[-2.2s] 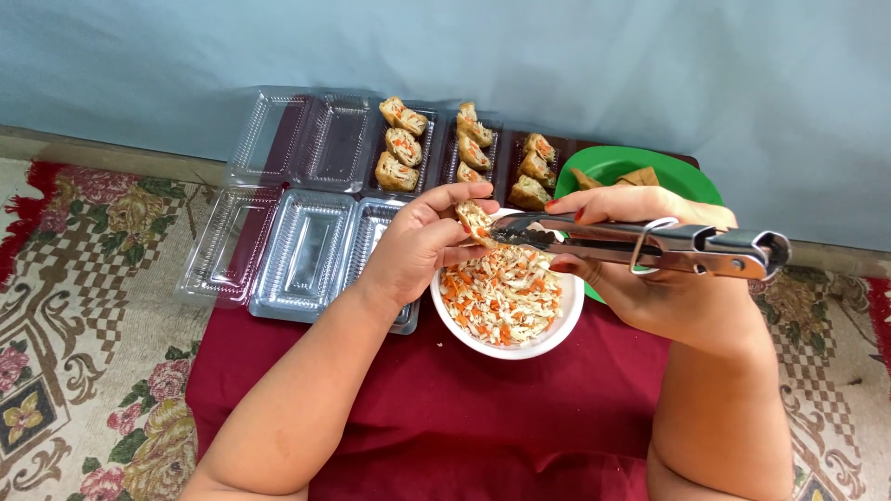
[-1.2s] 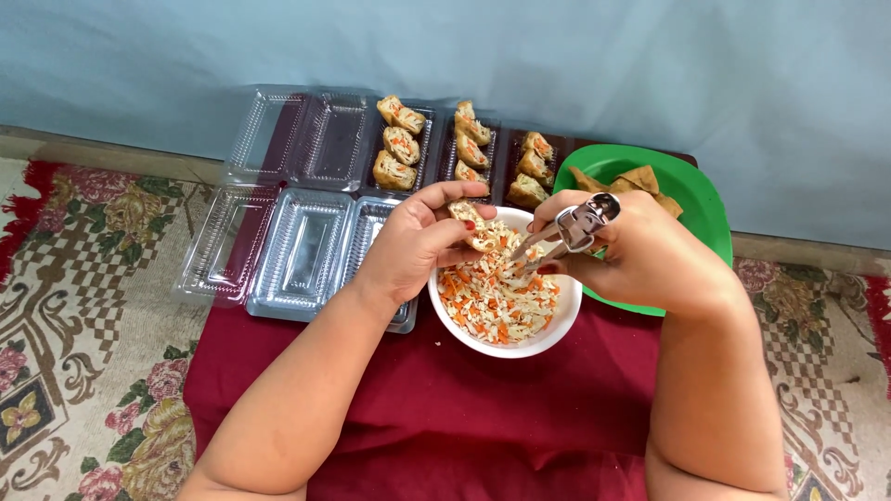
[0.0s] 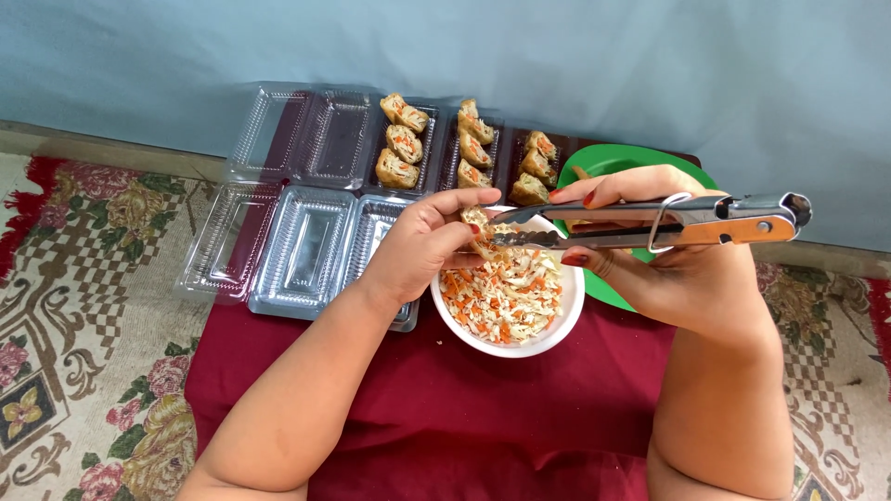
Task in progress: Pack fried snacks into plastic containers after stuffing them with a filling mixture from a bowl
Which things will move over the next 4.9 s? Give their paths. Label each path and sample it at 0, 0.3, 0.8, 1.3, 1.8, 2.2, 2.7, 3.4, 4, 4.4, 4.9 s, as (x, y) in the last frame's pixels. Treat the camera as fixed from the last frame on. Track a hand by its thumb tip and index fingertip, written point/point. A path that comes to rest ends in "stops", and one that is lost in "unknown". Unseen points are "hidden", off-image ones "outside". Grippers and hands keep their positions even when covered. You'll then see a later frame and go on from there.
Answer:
metal tongs: (647, 224) (655, 223) (631, 241) (631, 261) (690, 257) (720, 241) (641, 232) (616, 249) (658, 249) stops
right hand: (571, 256)/(600, 199) (576, 250)/(610, 194) (567, 265)/(587, 223) (570, 287)/(579, 243) (614, 294)/(668, 225) (654, 280)/(711, 201) (630, 242)/(646, 208) (551, 283)/(579, 232) (591, 261)/(637, 231) stops

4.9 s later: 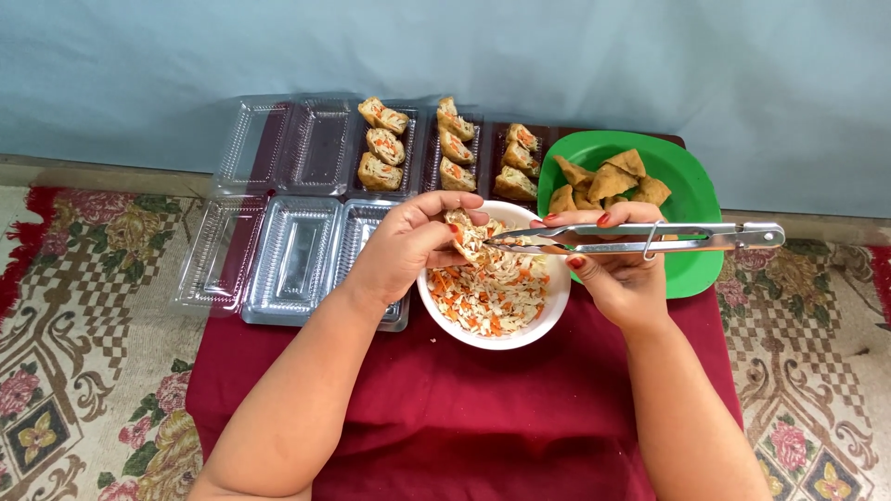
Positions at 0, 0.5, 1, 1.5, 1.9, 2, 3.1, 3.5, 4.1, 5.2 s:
metal tongs: (633, 237) (651, 226) (652, 248) (602, 301) (651, 264) (647, 264) (638, 279) (640, 267) (625, 294) (606, 293)
left hand: (452, 231)/(477, 201) (462, 241)/(481, 194) (474, 238)/(476, 189) (480, 250)/(493, 209) (473, 247)/(490, 212) (472, 248)/(490, 213) (469, 233)/(489, 224) (472, 242)/(487, 225) (465, 247)/(488, 220) (460, 238)/(493, 207)
right hand: (577, 253)/(611, 224) (589, 242)/(633, 206) (584, 257)/(636, 229) (531, 284)/(577, 276) (585, 269)/(632, 247) (581, 267)/(628, 243) (569, 278)/(612, 253) (578, 274)/(628, 250) (551, 292)/(596, 271) (537, 288)/(583, 272)

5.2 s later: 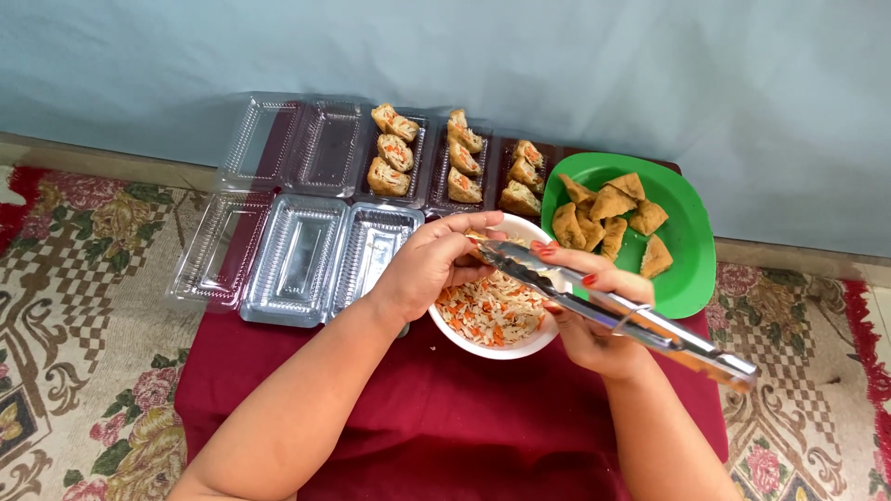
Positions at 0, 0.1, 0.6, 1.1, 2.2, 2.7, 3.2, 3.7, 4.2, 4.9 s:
metal tongs: (613, 309) (636, 302) (668, 293) (649, 292) (621, 240) (638, 243) (665, 253) (665, 255) (666, 253) (673, 253)
left hand: (466, 246)/(499, 217) (469, 246)/(500, 218) (480, 249)/(496, 217) (480, 254)/(496, 219) (472, 234)/(499, 218) (492, 252)/(501, 226) (479, 252)/(496, 228) (487, 259)/(495, 234) (494, 260)/(489, 241) (486, 242)/(497, 224)
right hand: (544, 300)/(591, 287) (565, 293)/(617, 275) (585, 295)/(645, 268) (577, 291)/(622, 268) (617, 249)/(626, 225) (608, 246)/(632, 225) (642, 258)/(673, 236) (635, 262)/(669, 238) stops

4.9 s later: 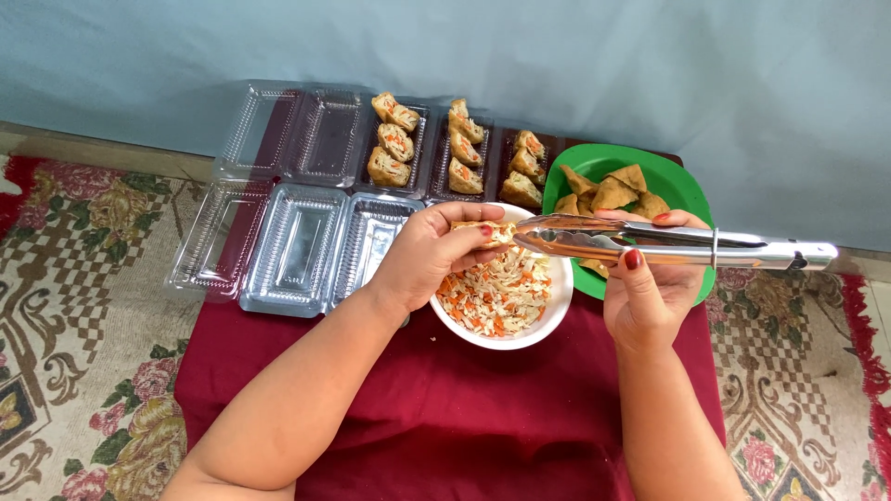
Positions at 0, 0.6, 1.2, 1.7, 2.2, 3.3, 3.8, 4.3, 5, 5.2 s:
metal tongs: (674, 245) (680, 244) (622, 253) (660, 243) (604, 273) (666, 276) (702, 265) (685, 273) (662, 289) (662, 296)
fried tofu pocket with filling: (483, 232) (492, 234) (472, 208) (474, 204) (478, 204) (502, 239) (496, 241) (486, 238) stops
left hand: (487, 234)/(498, 216) (482, 236)/(497, 216) (471, 232)/(481, 186) (473, 227)/(476, 179) (475, 224)/(474, 184) (492, 264)/(504, 222) (499, 262)/(504, 229) (490, 240)/(496, 221) (485, 260)/(502, 226) (484, 263)/(503, 226)
right hand: (635, 250)/(668, 227) (630, 249)/(672, 219) (567, 277)/(592, 239) (598, 263)/(632, 224) (547, 278)/(567, 260) (597, 281)/(644, 253) (639, 279)/(687, 242) (620, 284)/(664, 255) (590, 283)/(633, 261) (587, 287)/(631, 267)

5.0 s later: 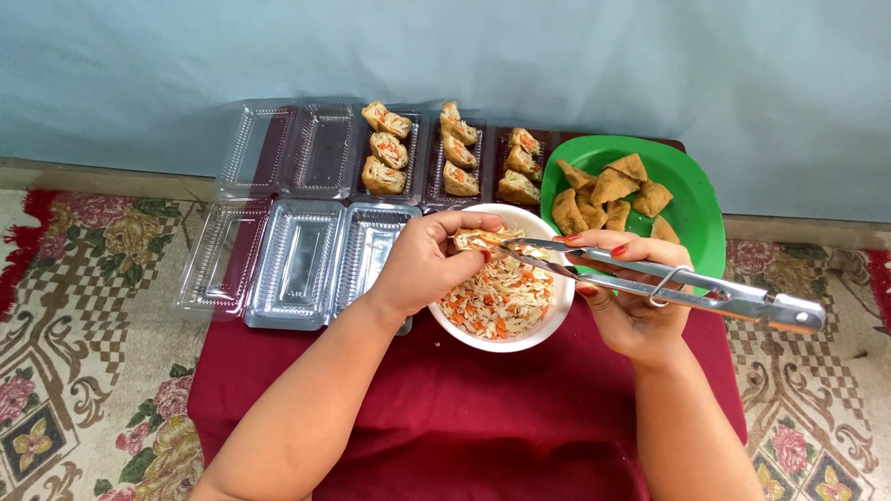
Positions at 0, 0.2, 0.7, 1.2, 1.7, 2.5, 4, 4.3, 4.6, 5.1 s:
metal tongs: (659, 281) (657, 289) (647, 307) (689, 277) (687, 268) (679, 224) (626, 247) (685, 241) (673, 253) (647, 271)
fried tofu pocket with filling: (480, 241) (480, 242) (479, 245) (477, 243) (472, 239) (480, 236) (461, 209) (472, 221) (480, 231) (474, 231)
left hand: (480, 262)/(495, 226) (479, 265)/(496, 226) (480, 263)/(496, 231) (478, 251)/(498, 234) (474, 238)/(489, 224) (469, 227)/(484, 220) (458, 237)/(466, 191) (464, 246)/(478, 202) (468, 257)/(487, 213) (470, 255)/(485, 214)
right hand: (584, 280)/(627, 255) (581, 283)/(624, 261) (560, 292)/(602, 275) (605, 280)/(663, 249) (609, 278)/(664, 243) (629, 261)/(655, 201) (572, 268)/(595, 236) (624, 253)/(665, 223) (613, 260)/(653, 235) (594, 271)/(637, 248)

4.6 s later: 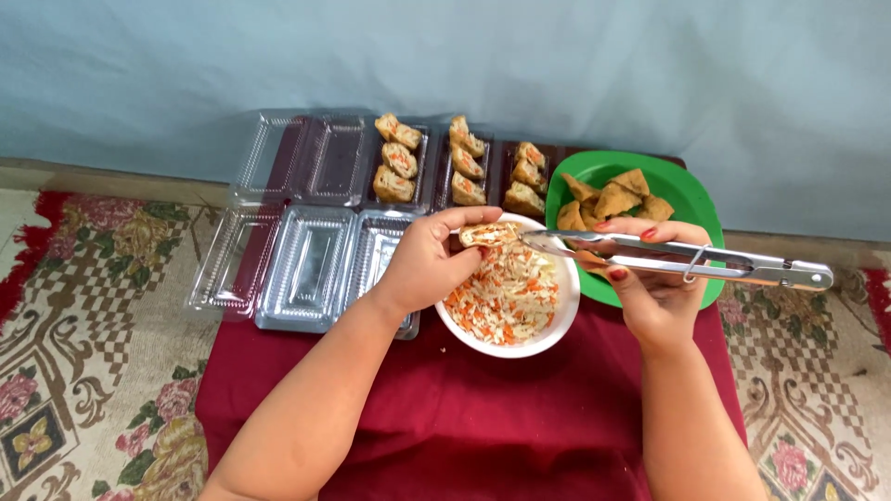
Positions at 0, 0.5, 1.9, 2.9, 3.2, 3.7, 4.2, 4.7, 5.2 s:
metal tongs: (675, 257) (650, 275) (674, 260) (657, 267) (657, 273) (647, 281) (655, 271) (673, 255) (686, 280)
left hand: (476, 259)/(496, 217) (478, 257)/(493, 217) (490, 257)/(488, 223) (480, 251)/(497, 225) (481, 240)/(492, 224) (476, 235)/(492, 221) (487, 251)/(499, 237) (479, 257)/(490, 232) (462, 235)/(474, 218)
right hand: (617, 264)/(656, 240) (599, 274)/(641, 252) (622, 274)/(665, 244) (606, 274)/(643, 249) (603, 283)/(642, 257) (588, 284)/(628, 261) (598, 283)/(631, 256) (630, 268)/(664, 240) (647, 291)/(683, 260)

